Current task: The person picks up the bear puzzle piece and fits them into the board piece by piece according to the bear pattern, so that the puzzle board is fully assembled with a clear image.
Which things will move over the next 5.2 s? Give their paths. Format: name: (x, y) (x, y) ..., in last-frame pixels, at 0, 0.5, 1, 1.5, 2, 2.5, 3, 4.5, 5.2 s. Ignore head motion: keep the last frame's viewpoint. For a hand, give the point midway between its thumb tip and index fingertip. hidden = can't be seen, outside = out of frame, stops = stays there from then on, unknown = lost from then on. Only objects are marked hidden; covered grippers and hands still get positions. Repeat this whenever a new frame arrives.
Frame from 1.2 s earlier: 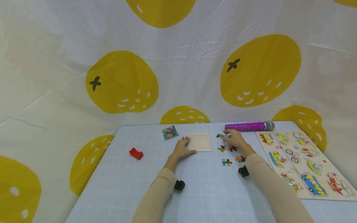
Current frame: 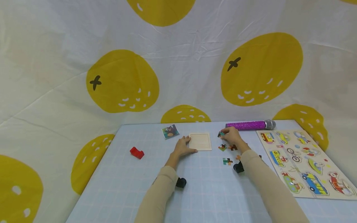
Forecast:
green and brown jigsaw piece: (223, 147) (223, 147) (222, 147) (220, 135) (218, 129) (207, 129) (196, 135) stops
right hand: (221, 135) (226, 138) (223, 148) (221, 136) (219, 126) (206, 131) (194, 137) stops

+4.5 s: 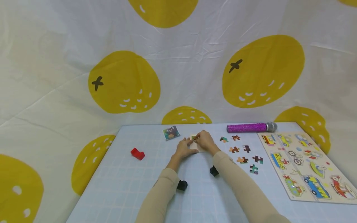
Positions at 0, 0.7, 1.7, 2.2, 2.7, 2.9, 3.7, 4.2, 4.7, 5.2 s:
reddish-brown jigsaw piece: (236, 138) (236, 138) (236, 138) (236, 138) (214, 134) (204, 135) (200, 136) stops
right hand: (194, 141) (196, 141) (237, 139) (237, 139) (214, 134) (206, 135) (201, 137) stops

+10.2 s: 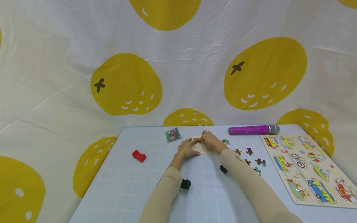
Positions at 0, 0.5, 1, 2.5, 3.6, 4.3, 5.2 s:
teal and peach jigsaw piece: (226, 142) (226, 142) hidden (226, 141) (221, 129) (223, 121) (221, 122)
right hand: (201, 142) (202, 143) (209, 137) (229, 141) (223, 127) (224, 122) (224, 124)

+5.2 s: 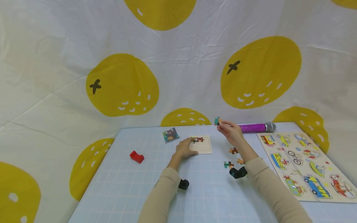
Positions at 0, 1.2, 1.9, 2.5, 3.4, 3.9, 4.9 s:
teal and peach jigsaw piece: (218, 121) (193, 148) stops
dark purple jigsaw piece: hidden (246, 150) (246, 150) (246, 150) (246, 150) (246, 150) (244, 143)
right hand: (221, 123) (195, 151) (195, 151) (195, 151) (192, 152) (209, 142) (245, 141)

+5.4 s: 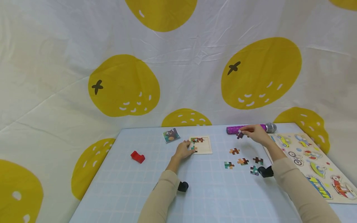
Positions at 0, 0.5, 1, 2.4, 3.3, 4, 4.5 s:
dark purple jigsaw piece: (240, 134) (231, 136) (215, 138) (206, 139) stops
left hand: (192, 147) (194, 146) (203, 145) (204, 147) unknown
right hand: (242, 132) (230, 133) (213, 140) (204, 140) stops

